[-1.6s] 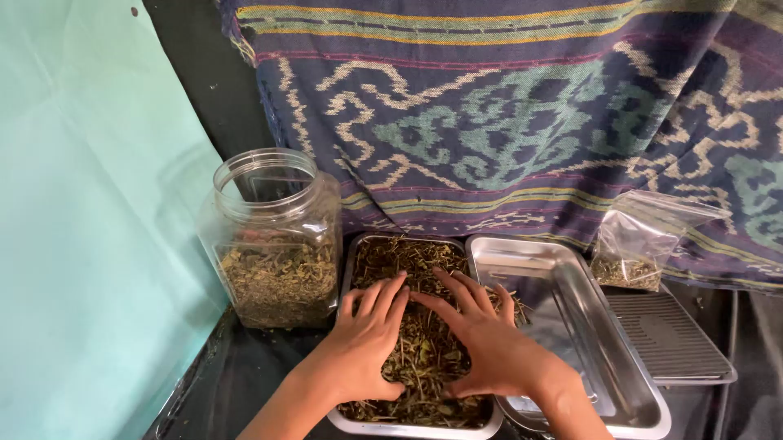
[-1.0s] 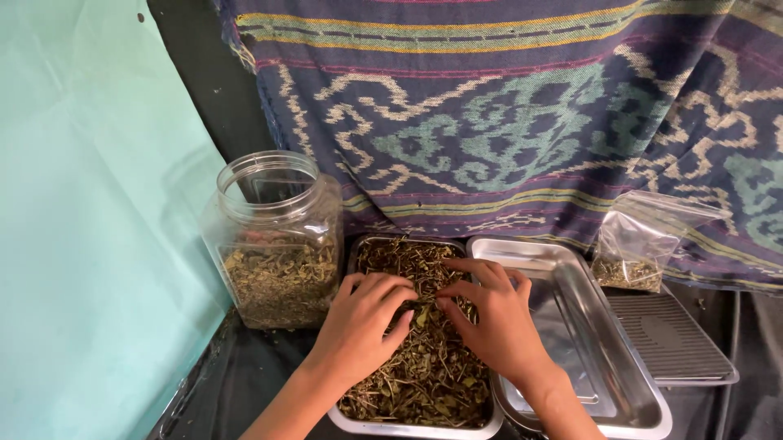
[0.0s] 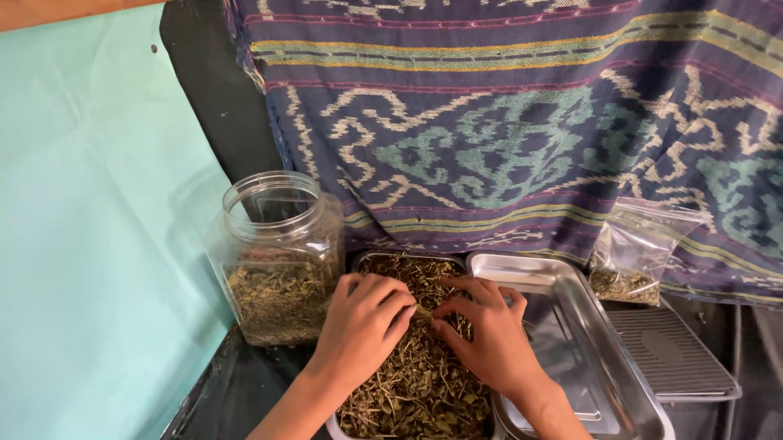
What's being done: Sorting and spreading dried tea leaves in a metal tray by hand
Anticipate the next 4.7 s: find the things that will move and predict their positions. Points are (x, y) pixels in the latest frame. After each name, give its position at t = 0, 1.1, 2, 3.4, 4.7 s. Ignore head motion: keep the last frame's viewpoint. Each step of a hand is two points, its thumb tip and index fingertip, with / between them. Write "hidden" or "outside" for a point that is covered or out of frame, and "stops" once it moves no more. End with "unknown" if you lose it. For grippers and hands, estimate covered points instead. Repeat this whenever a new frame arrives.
left hand: (412, 309)/(412, 303) (403, 315)/(404, 290) (410, 334)/(408, 328) (418, 325)/(416, 322) (410, 326)/(407, 317)
right hand: (436, 325)/(434, 323) (425, 342)/(440, 315) (440, 324)/(434, 315) stops

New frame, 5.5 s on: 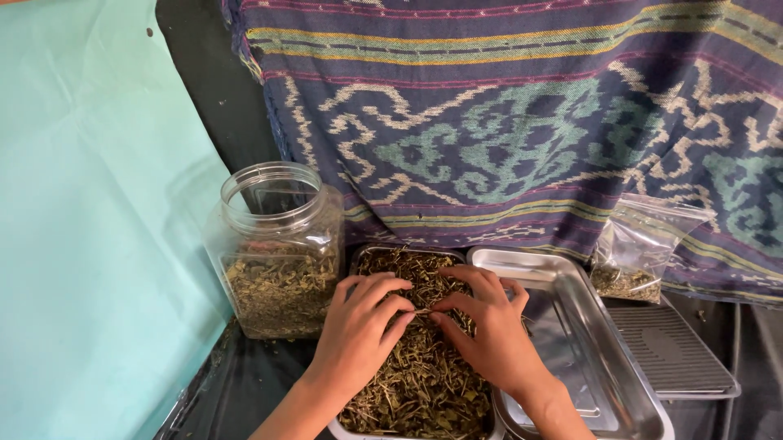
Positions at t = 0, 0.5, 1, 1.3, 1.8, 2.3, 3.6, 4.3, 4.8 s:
thin pale tea stem: (423, 312) (497, 274) hidden hidden hidden hidden hidden hidden hidden
thin dried tea stem: hidden hidden hidden hidden hidden hidden (424, 312) (424, 315) (501, 291)
left hand: (411, 317)/(409, 309) (406, 314)/(404, 310) (405, 326)/(401, 327) (415, 320)/(412, 317) (407, 317)/(406, 314) (407, 318)/(406, 315) (417, 320)/(417, 311) (419, 323)/(415, 314) (406, 312)/(406, 308)
right hand: (434, 317)/(433, 315) (510, 289)/(506, 291) (484, 299)/(478, 295) (431, 323)/(428, 317) (501, 291)/(492, 295) (445, 325)/(443, 314) (433, 315)/(429, 311) (429, 316)/(429, 312) (512, 291)/(507, 296)

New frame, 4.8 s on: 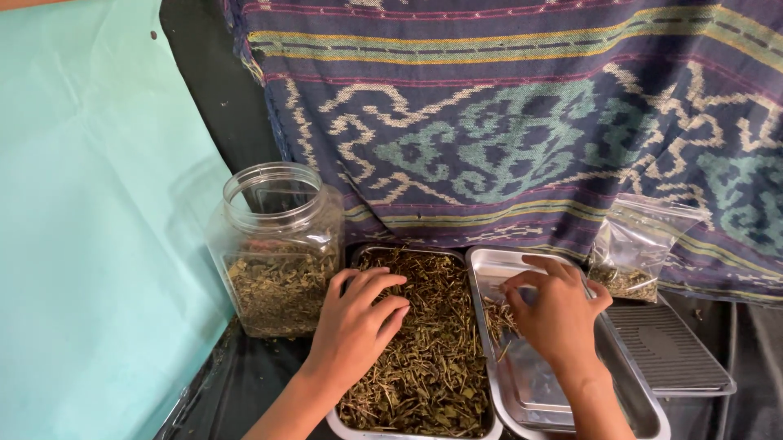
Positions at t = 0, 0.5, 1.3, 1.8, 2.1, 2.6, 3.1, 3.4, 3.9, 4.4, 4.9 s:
left hand: (405, 309)/(405, 305) (404, 309)/(404, 305) (405, 321)/(411, 319) (391, 323)/(403, 317) (400, 330)/(396, 325) (413, 324)/(411, 320) (405, 317)/(399, 317) (404, 316)/(400, 315) (404, 316)/(400, 316) (421, 327)/(421, 305) (408, 316)/(408, 310)
right hand: (510, 289)/(505, 294) (502, 303)/(491, 306) (479, 300)/(469, 298) (471, 293)/(466, 288) (514, 290)/(506, 284) (424, 327)/(425, 320) (454, 298)/(451, 298) (507, 294)/(504, 303) (439, 329)/(436, 327) (433, 322)/(428, 320) (433, 317)/(433, 314)

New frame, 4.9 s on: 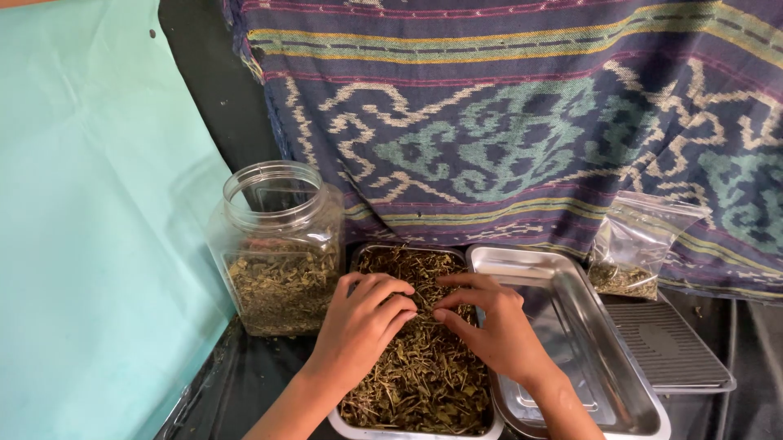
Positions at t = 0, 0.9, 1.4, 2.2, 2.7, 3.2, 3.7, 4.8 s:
small dried tea sprig: (425, 314) (431, 309) (472, 288) hidden hidden hidden hidden hidden
left hand: (410, 314)/(410, 307) (419, 320)/(419, 309) (418, 318)/(419, 308) (425, 324)/(423, 310) (402, 314)/(403, 311) (405, 315)/(406, 308) stops
right hand: (435, 315)/(435, 312) (441, 310)/(440, 308) (477, 288)/(472, 285) (428, 323)/(430, 323) (498, 307)/(505, 294) (442, 329)/(437, 326) (495, 291)/(495, 291) (437, 324)/(431, 327)

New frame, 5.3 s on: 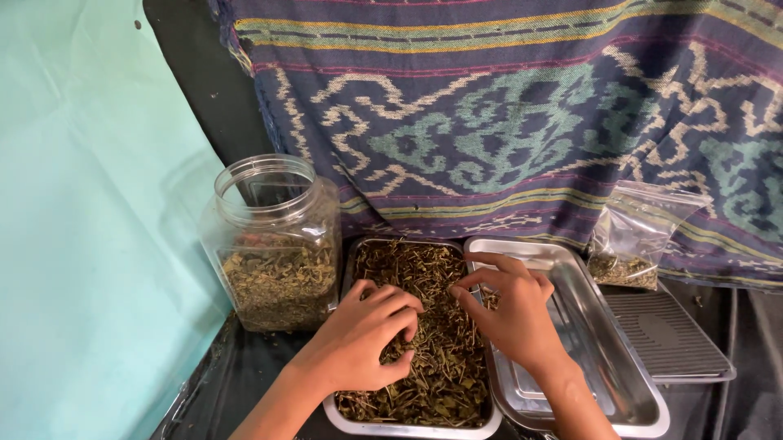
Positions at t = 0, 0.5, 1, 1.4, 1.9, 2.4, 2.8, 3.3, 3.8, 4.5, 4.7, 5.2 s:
left hand: (413, 351)/(403, 341) (414, 317)/(416, 313) (413, 307)/(414, 302) (409, 305)/(409, 300) (416, 307)/(416, 304) (392, 302)/(398, 295) (402, 321)/(384, 316) (406, 311)/(402, 306) stops
right hand: (455, 292)/(455, 290) (461, 285)/(464, 285) (498, 278)/(498, 280) (512, 280)/(498, 286) (427, 321)/(428, 321) (511, 282)/(503, 286) (490, 281)/(490, 286) (435, 309)/(432, 299) (476, 282)/(478, 282) (466, 295)/(461, 292) (444, 297)/(438, 283) (425, 279)/(418, 272)

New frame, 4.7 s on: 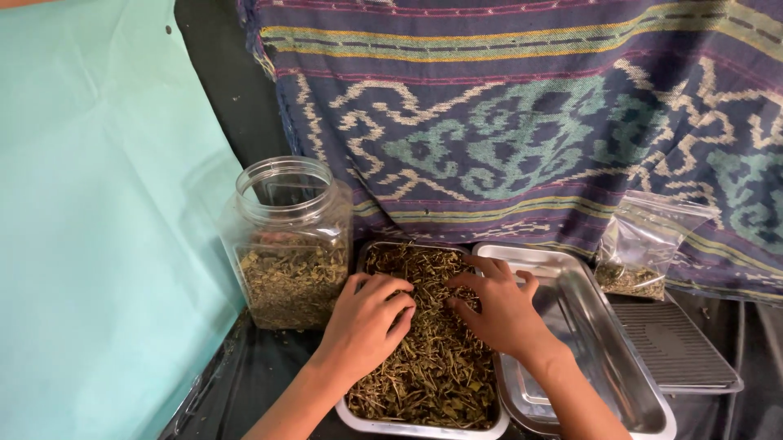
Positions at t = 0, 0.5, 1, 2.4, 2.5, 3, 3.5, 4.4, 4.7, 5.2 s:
left hand: (411, 310)/(411, 304) (411, 309)/(410, 307) (426, 315)/(418, 285) (417, 305)/(416, 298) (418, 308)/(417, 299) (422, 309)/(420, 303) (415, 307)/(414, 298) (413, 304)/(413, 299) stops
right hand: (452, 301)/(446, 287) (433, 283)/(426, 276) (433, 308)/(433, 301) (508, 278)/(512, 267) (486, 286)/(486, 277) (450, 306)/(451, 307) (506, 294)/(500, 294) (431, 342)/(436, 338) (411, 353)/(416, 339) (415, 343)/(414, 341)

